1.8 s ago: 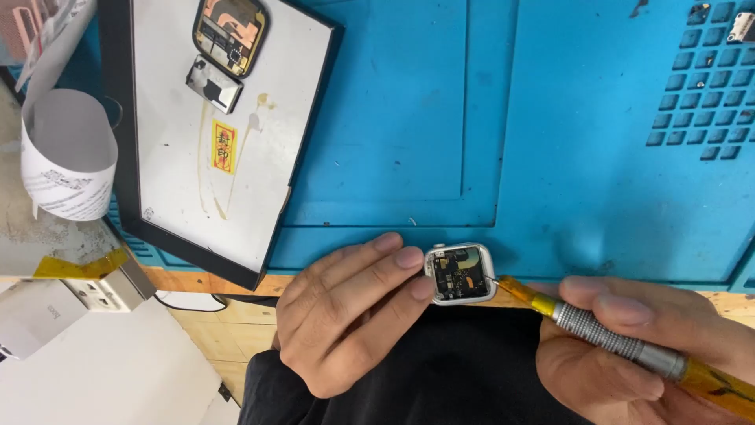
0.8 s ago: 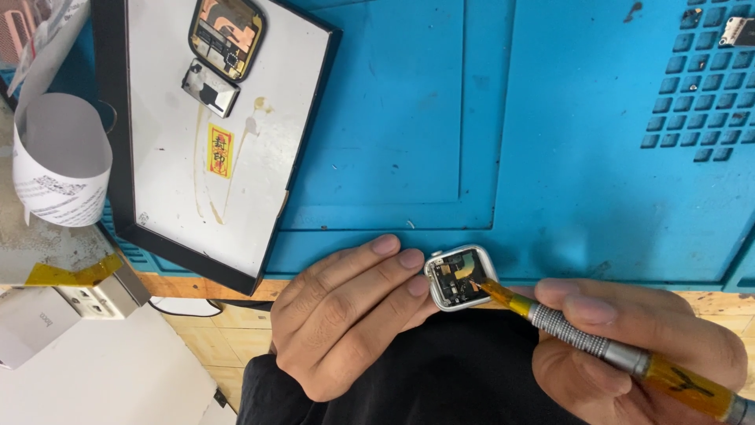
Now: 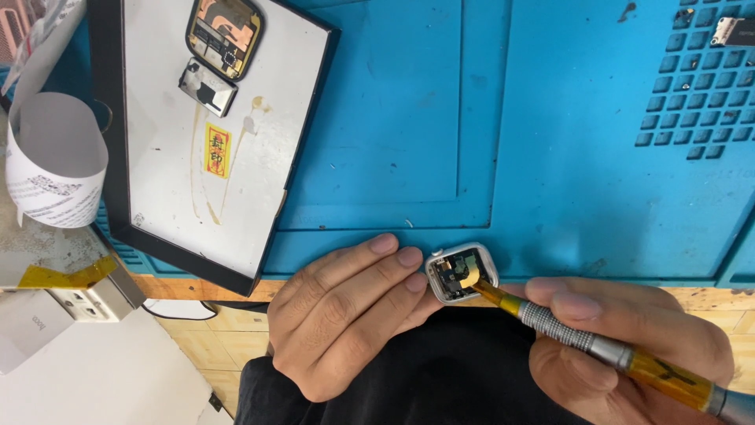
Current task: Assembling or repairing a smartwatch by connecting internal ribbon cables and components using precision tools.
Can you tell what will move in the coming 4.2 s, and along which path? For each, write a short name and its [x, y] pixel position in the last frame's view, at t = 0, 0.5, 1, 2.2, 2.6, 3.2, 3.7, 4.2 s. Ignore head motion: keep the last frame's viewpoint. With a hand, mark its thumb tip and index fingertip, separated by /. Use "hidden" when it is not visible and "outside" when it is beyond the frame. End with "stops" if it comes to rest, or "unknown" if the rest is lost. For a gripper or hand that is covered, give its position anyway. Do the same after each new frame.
open silver smartwatch body: [461, 274] [462, 273] [460, 272] [464, 280] [456, 298] [450, 303] stops
yellow and silver precision screwdriver: [605, 347] [606, 347] [609, 347] outside hidden hidden hidden hidden
left hand: [443, 285]/[417, 277] [449, 283]/[424, 279] [450, 283]/[424, 276] [421, 390]/[414, 370] outside outside unknown
right hand: [550, 310]/[573, 287] [550, 320]/[565, 282] [548, 317]/[570, 282] outside unknown

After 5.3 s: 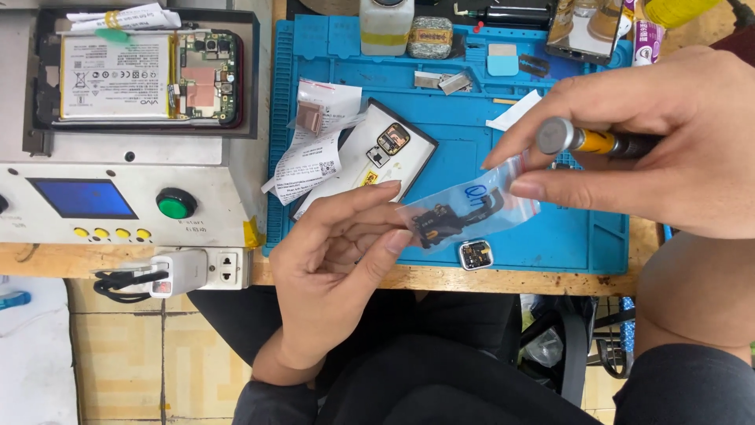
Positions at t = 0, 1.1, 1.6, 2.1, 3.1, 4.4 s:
yellow and silver precision screwdriver: [604, 142] hidden hidden [559, 147] [553, 188] [525, 191]
clear zip bag with black flex cable: [470, 209] [436, 186] [447, 191] [478, 194] [478, 233] [477, 248]
left hand: [402, 239]/[386, 189] [428, 225]/[382, 161] [441, 228]/[401, 164] [435, 221]/[415, 157] [455, 220]/[446, 177] [458, 215]/[456, 188]

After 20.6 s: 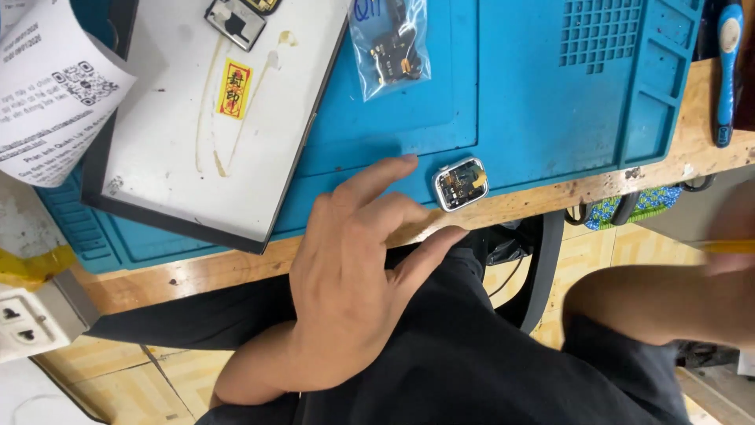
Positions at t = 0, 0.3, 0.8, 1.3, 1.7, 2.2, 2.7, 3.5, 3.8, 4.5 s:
open silver smartwatch body: [460, 184] [461, 157] [467, 137] [473, 139] [472, 139] [476, 138] stops
yellow and silver precision screwdriver: [729, 247] [610, 202] [584, 172] stops
left hand: [461, 222]/[413, 210] [462, 180]/[417, 194] [451, 151]/[434, 178] [455, 153]/[438, 183] [454, 156]/[432, 189] [456, 152]/[441, 183] [481, 152]/[456, 164] [462, 151]/[452, 179] stops
right hand: [698, 242]/[659, 265] [559, 219]/[560, 186] [523, 182]/[521, 157] [520, 187]/[520, 161] [525, 180]/[525, 157] [525, 183]/[526, 157] [528, 184]/[526, 156] [532, 178]/[525, 156] [532, 179]/[525, 154] [532, 188]/[527, 157]

